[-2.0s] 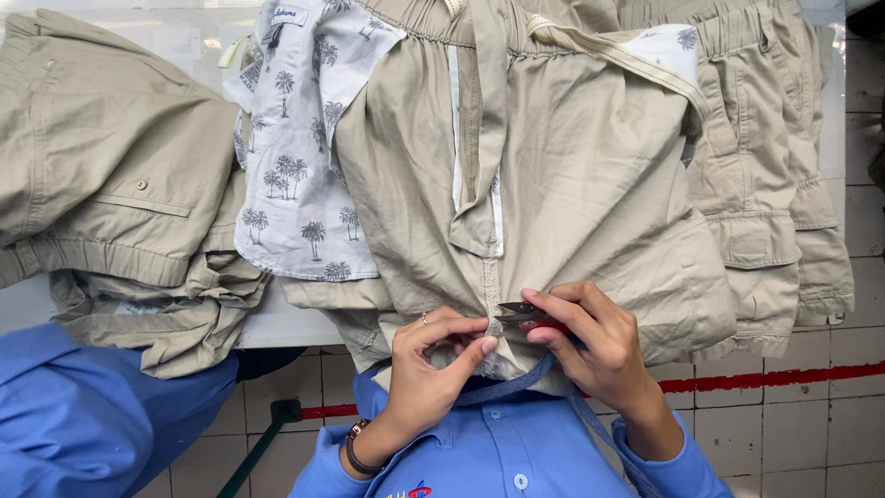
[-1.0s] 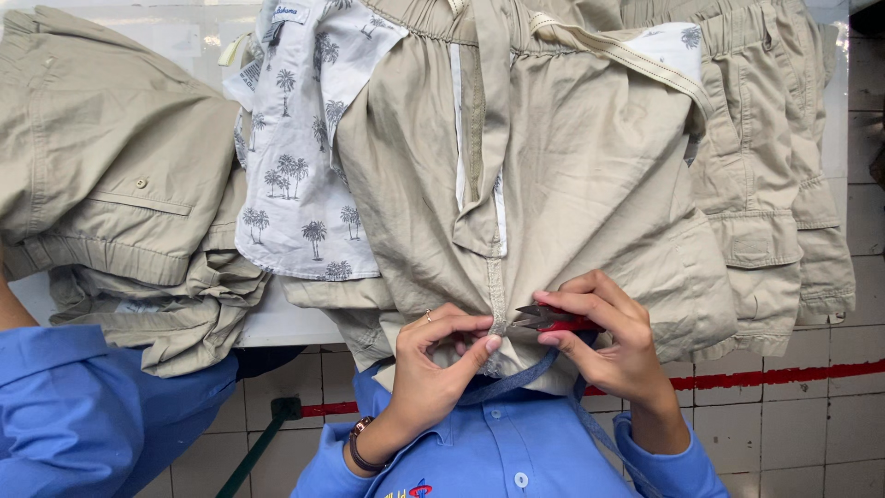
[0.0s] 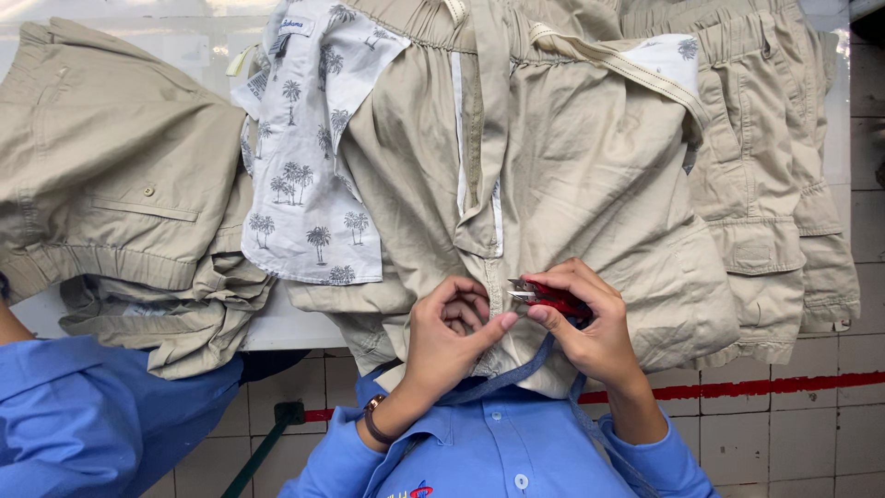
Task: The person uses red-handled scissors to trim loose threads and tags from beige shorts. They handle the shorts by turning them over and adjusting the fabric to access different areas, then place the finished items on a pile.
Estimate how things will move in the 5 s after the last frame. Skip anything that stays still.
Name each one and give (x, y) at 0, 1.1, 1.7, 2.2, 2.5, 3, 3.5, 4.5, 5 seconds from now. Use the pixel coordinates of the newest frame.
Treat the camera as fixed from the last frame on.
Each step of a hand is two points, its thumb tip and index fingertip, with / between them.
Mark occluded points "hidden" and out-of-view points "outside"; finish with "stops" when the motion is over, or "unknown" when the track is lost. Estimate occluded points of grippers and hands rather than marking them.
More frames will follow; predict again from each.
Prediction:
red-handled thread scissors: (545, 296) (520, 300) (563, 319) (653, 371) (641, 408) (707, 379) (748, 349) (843, 374) (852, 357)
beige shorts with palm-print pocket lining: (494, 194) (495, 196) (495, 206) (492, 198) (493, 207) (489, 203) (496, 220) (497, 217) (491, 216)
left hand: (513, 324)/(490, 304) (491, 315)/(487, 308) (468, 227)/(468, 227) (437, 392)/(435, 361) (349, 367)/(339, 365) (418, 337)/(417, 334) (570, 435)/(542, 399) (427, 365)/(449, 303) (417, 402)/(444, 386)
right hand: (527, 311)/(528, 286) (512, 310)/(513, 285) (506, 339)/(517, 303) (592, 384)/(603, 335) (598, 423)/(605, 414) (661, 381)/(680, 399) (718, 370)/(695, 310) (778, 336)/(788, 331) (821, 326)/(834, 318)

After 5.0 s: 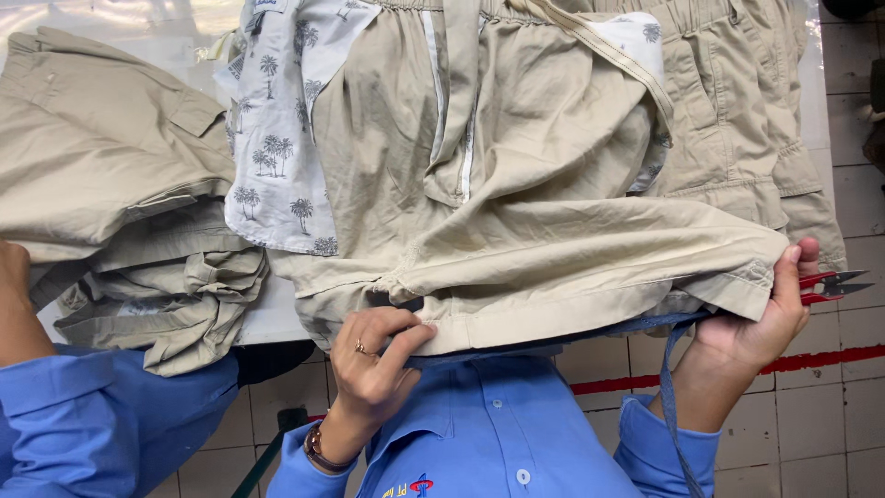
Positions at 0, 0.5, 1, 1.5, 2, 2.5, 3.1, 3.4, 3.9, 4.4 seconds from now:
red-handled thread scissors: (827, 286) (735, 298) (614, 312) (527, 328) (542, 362) (549, 291) (757, 228) (758, 230) (613, 335) (518, 372)
left hand: (401, 354)/(427, 334) (324, 372)/(319, 378) (335, 356)/(332, 363) (441, 371)/(425, 360) (446, 348)/(438, 342) (453, 340)/(466, 305) (445, 310)/(401, 299) (381, 333)/(380, 329) (284, 364)/(288, 359) (320, 423)/(333, 393)
right hand: (796, 260)/(808, 251) (855, 341)/(835, 358) (564, 309)/(550, 284) (461, 338)/(466, 311) (466, 348)/(468, 330) (518, 292)/(517, 264) (737, 211)/(751, 223) (719, 217)/(737, 220) (590, 348)/(580, 348) (453, 389)/(452, 333)

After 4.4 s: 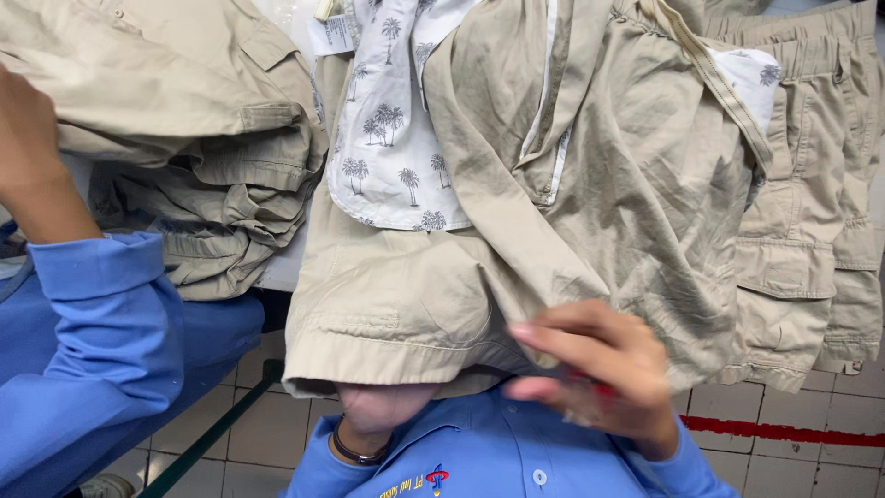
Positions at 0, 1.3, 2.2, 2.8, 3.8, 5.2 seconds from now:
red-handled thread scissors: (592, 389) (573, 324) (548, 329) (573, 328) (707, 276) outside
beige shorts with palm-print pocket lining: (532, 191) (530, 185) (531, 187) (534, 187) (520, 196) (567, 194)
left hand: (343, 387)/(358, 360) (485, 373)/(497, 323) (496, 390)/(509, 338) (528, 385)/(539, 334) (415, 286)/(398, 261) (495, 117)/(475, 43)
right hand: (516, 389)/(527, 332) (541, 369)/(553, 301) (524, 349)/(542, 319) (518, 352)/(545, 250) (644, 264)/(654, 249) (836, 236)/(841, 193)

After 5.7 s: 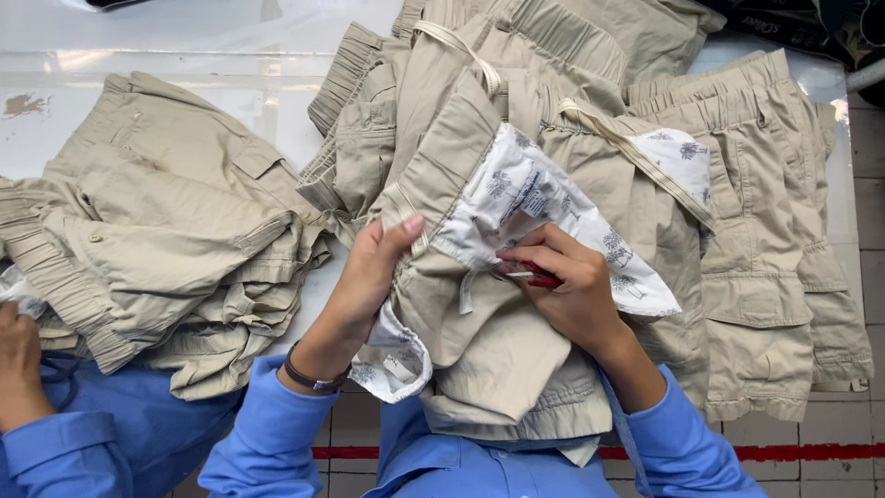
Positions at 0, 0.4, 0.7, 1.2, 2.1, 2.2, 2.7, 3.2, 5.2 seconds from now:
red-handled thread scissors: (532, 274) (597, 303) (585, 325) (592, 337) (557, 390) (596, 373) (604, 358) (588, 335) hidden
beige shorts with palm-print pocket lining: (526, 263) (530, 261) (534, 265) (534, 271) (538, 272) (535, 272) (530, 278) (538, 281) (646, 475)
left hand: (431, 222)/(438, 226) (453, 264)/(457, 243) (492, 341)/(490, 277) (473, 331)/(476, 280) (464, 318)/(472, 261) (456, 313)/(471, 265) (492, 361)/(489, 291) (487, 352)/(475, 281) outside
right hand: (501, 268)/(501, 262) (532, 298)/(535, 303) (542, 320)/(541, 327) (563, 362)/(594, 323) (521, 361)/(519, 348) (565, 355)/(553, 343) (558, 337)/(552, 353) (560, 356)/(590, 308) outside

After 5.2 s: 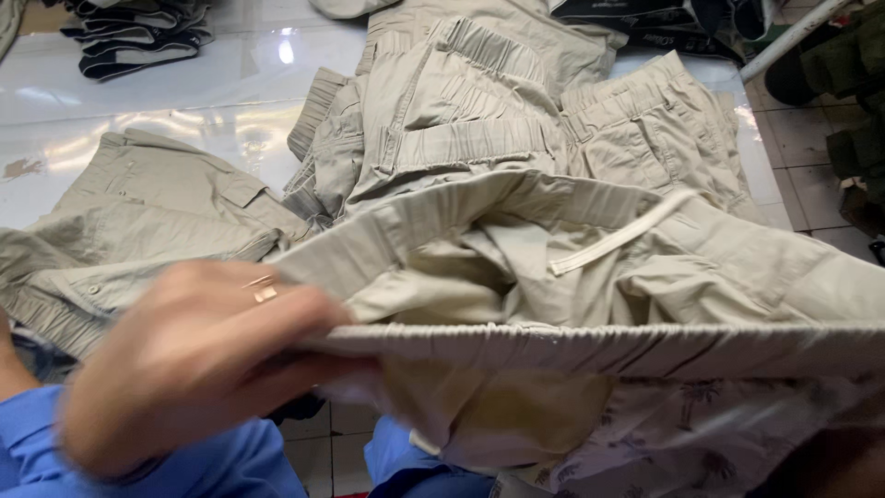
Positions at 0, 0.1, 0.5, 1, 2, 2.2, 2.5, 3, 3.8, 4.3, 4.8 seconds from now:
red-handled thread scissors: hidden hidden (801, 214) (720, 191) (601, 363) (653, 282) (660, 191) (628, 289) (416, 318) (454, 169) (493, 291)
beige shorts with palm-print pocket lining: (581, 332) (557, 335) (485, 291) (469, 268) (463, 240) (471, 262) (473, 263) (483, 265) (464, 262) (398, 259) (419, 248)
left hand: (366, 377)/(325, 356) outside/(318, 386) (256, 285)/(229, 266) (283, 159)/(272, 141) (444, 270)/(488, 246) (502, 271)/(522, 264) (518, 205)/(498, 230) (502, 202)/(500, 220) (353, 333)/(347, 315) (306, 294)/(257, 192) (266, 310)/(307, 317)
right hand: outside/(884, 413) (869, 341)/(862, 330) (778, 194)/(779, 216) (687, 183)/(703, 195) (585, 392)/(550, 334) (656, 299)/(620, 275) (629, 196)/(632, 199) (602, 289)/(618, 271) (412, 318)/(378, 290) (427, 179)/(442, 195) (462, 312)/(452, 313)

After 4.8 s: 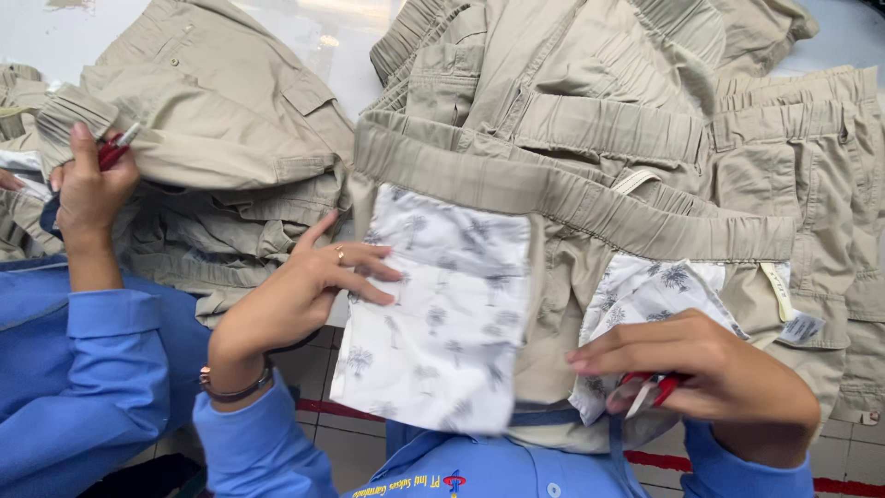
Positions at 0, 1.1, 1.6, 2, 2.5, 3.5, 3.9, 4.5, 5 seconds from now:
beige shorts with palm-print pocket lining: (553, 284) (801, 337) (770, 286) (664, 212) (634, 231) (571, 219) (661, 242) (616, 231) (597, 264)
left hand: (343, 290)/(388, 313) outside (780, 444)/(807, 440) (319, 2)/outside (502, 344)/(534, 359) (447, 75)/(467, 25) (391, 109)/(331, 159) (480, 321)/(477, 308) (503, 360)/(516, 359)
right hand: (606, 401)/(580, 384) (752, 148)/(703, 160) unknown

